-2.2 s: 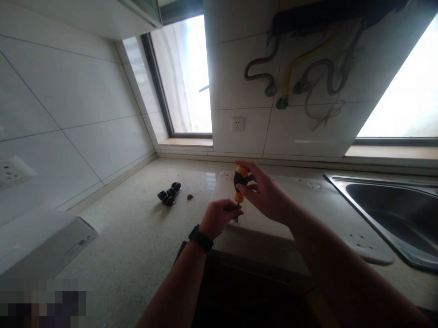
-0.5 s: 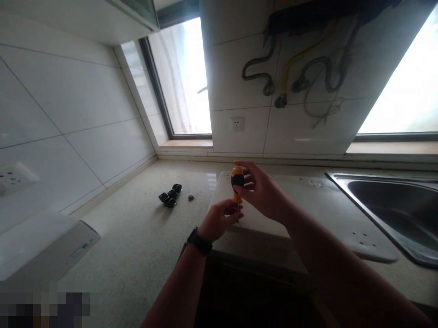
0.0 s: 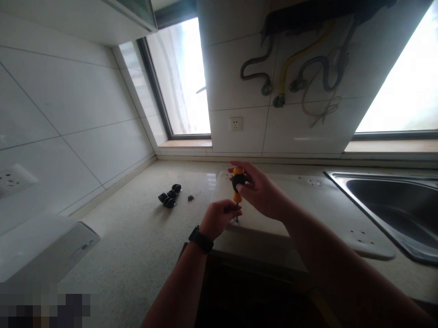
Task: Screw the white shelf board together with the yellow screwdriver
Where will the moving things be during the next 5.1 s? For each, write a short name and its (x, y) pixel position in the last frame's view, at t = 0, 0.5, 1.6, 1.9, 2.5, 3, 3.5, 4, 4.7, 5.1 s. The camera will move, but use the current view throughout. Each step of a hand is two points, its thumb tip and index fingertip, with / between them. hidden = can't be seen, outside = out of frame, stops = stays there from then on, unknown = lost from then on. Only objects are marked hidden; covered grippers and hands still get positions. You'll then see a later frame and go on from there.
yellow and black screwdriver: (238, 190) (241, 190) (263, 192) (254, 191) (261, 198) (275, 206) (271, 216) (259, 210) (293, 232) (290, 236)
white shelf board: (294, 201) (294, 201) (294, 201) (267, 207) (257, 204) (253, 199) (257, 203) (255, 206) (264, 219) (269, 218)
left hand: (243, 214)/(239, 211) (244, 214)/(241, 211) (211, 208)/(213, 204) (217, 216)/(220, 215) (218, 215)/(220, 217) (219, 216)/(221, 217) (221, 220)/(222, 222) (221, 223)/(223, 225) (222, 224)/(222, 225) (231, 233)/(228, 222)
right hand: (237, 189)/(229, 165) (237, 184)/(233, 167) (266, 180)/(272, 171) (252, 187)/(260, 170) (262, 186)/(273, 183) (279, 197)/(296, 188) (274, 216)/(292, 203) (260, 208)/(270, 190) (299, 227)/(329, 224) (302, 230)/(324, 228)

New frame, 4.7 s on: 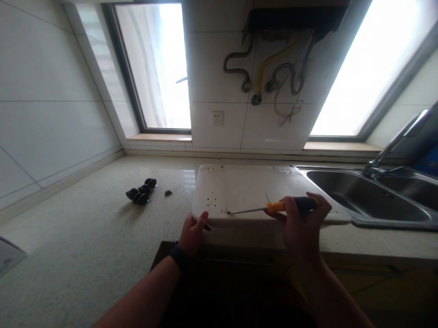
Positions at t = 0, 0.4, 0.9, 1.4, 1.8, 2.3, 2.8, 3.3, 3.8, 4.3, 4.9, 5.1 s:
yellow and black screwdriver: (279, 207) (275, 213) (322, 246) (309, 251) (308, 254) (305, 254) (305, 254) (305, 255) (304, 255) (304, 255) (309, 256) (314, 252)
white shelf board: (257, 191) (259, 190) (264, 192) stops
left hand: (207, 211)/(207, 214) (217, 220)/(213, 210) (216, 220)/(214, 214) (216, 219)/(213, 214) (217, 218)/(214, 212) (227, 226)/(220, 210) (229, 224)/(224, 211) (230, 227)/(227, 218) (230, 227)/(227, 222) (218, 214)/(226, 215) stops
right hand: (285, 199)/(308, 194) (287, 203)/(303, 201) (336, 226)/(348, 222) (316, 231)/(320, 228) (313, 231)/(318, 227) (305, 230)/(311, 226) (305, 230)/(310, 227) (305, 230)/(310, 226) (305, 230)/(310, 225) (304, 230)/(308, 225) (309, 229)/(314, 224) (310, 216)/(306, 210)

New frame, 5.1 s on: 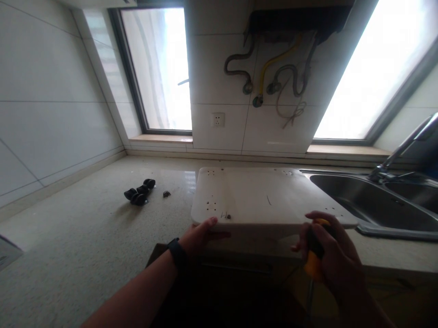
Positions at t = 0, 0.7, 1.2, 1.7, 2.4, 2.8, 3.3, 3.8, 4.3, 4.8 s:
yellow and black screwdriver: (314, 262) (261, 235) (249, 263) (242, 274) (241, 280) (242, 280) (241, 280) (241, 279) (239, 276) (240, 273)
dark metal screw: (229, 217) (229, 217) (229, 217) (229, 217) (232, 215) (233, 215) (233, 214) (174, 182) (162, 195) (160, 197)
left hand: (217, 217)/(222, 218) (218, 218)/(221, 217) (214, 217)/(217, 243) (230, 219)/(232, 211) (234, 215)/(229, 216) (231, 217)/(235, 216) (231, 209)/(227, 210) (173, 177)/(171, 178) (163, 199)/(164, 195) (162, 199)/(163, 198)
right hand: (310, 223)/(306, 216) (244, 234)/(249, 238) (238, 253)/(233, 252) (237, 245)/(229, 241) (236, 245)/(230, 236) (236, 245)/(229, 235) (235, 245)/(230, 234) (235, 245)/(230, 235) (234, 244)/(231, 237) (233, 243)/(227, 240)

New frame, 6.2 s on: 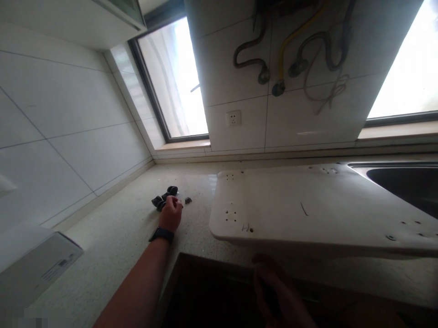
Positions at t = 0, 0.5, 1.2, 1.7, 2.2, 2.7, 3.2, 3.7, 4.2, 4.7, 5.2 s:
yellow and black screwdriver: (271, 304) (375, 322) outside outside outside outside outside hidden (394, 253) (322, 226) (319, 217)
white shelf board: (298, 204) (299, 205) (291, 203) (289, 207) (284, 211) (280, 216) (276, 218) (273, 214) (273, 216) (274, 216) (274, 213)
left hand: (179, 200)/(179, 203) (187, 204)/(191, 212) (203, 237)/(207, 252) (246, 288)/(236, 286) (265, 305)/(258, 301) (285, 325)/(281, 313) outside/(306, 313) (278, 276)/(284, 254) (274, 271)/(283, 253) (277, 266)/(283, 245) (308, 250)/(308, 249)
right hand: (258, 264)/(252, 263) (352, 288)/(340, 277) outside outside unknown

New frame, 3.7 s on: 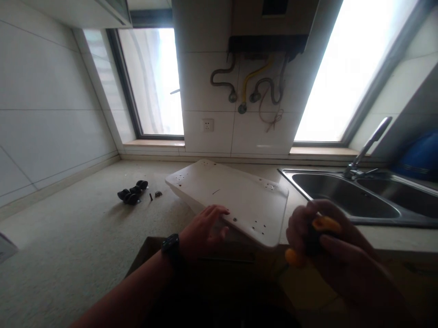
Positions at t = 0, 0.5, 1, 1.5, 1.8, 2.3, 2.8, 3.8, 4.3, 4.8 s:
yellow and black screwdriver: (302, 250) (269, 195) (243, 184) (243, 181) (241, 179) (242, 178) (244, 180) (244, 175) (244, 175) (289, 174)
left hand: (225, 231)/(230, 217) (223, 230)/(230, 217) (225, 224)/(231, 212) (243, 210)/(245, 212) (244, 210)/(241, 212) (249, 212)/(238, 208) (246, 211)/(241, 210) (246, 210)/(244, 208) (249, 209)/(232, 206) (236, 223)/(239, 210)
right hand: (312, 231)/(306, 216) (276, 187)/(290, 172) (241, 178)/(241, 157) (241, 174)/(237, 154) (241, 174)/(237, 153) (238, 174)/(236, 149) (238, 170)/(230, 150) (248, 169)/(238, 146) (238, 168)/(237, 149) (293, 151)/(298, 142)

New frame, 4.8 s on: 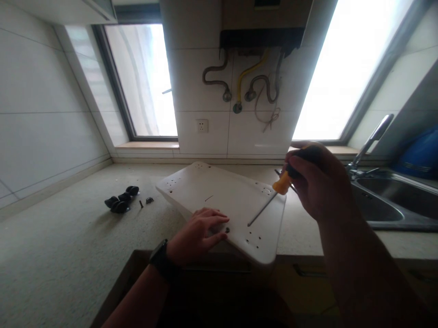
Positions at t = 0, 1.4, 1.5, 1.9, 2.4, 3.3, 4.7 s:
yellow and black screwdriver: (283, 183) (297, 234) (297, 234) (293, 236) (292, 237) (290, 238) (289, 240)
dark metal screw: (227, 230) (182, 192) (173, 192) (141, 209) (140, 208) (148, 206) (140, 208)
left hand: (227, 236)/(231, 220) (186, 191)/(184, 193) (177, 190)/(176, 193) (142, 209)/(142, 209) stops
right hand: (287, 158)/(293, 147) (298, 215)/(296, 214) (298, 215)/(296, 214) (293, 215)/(292, 211) unknown

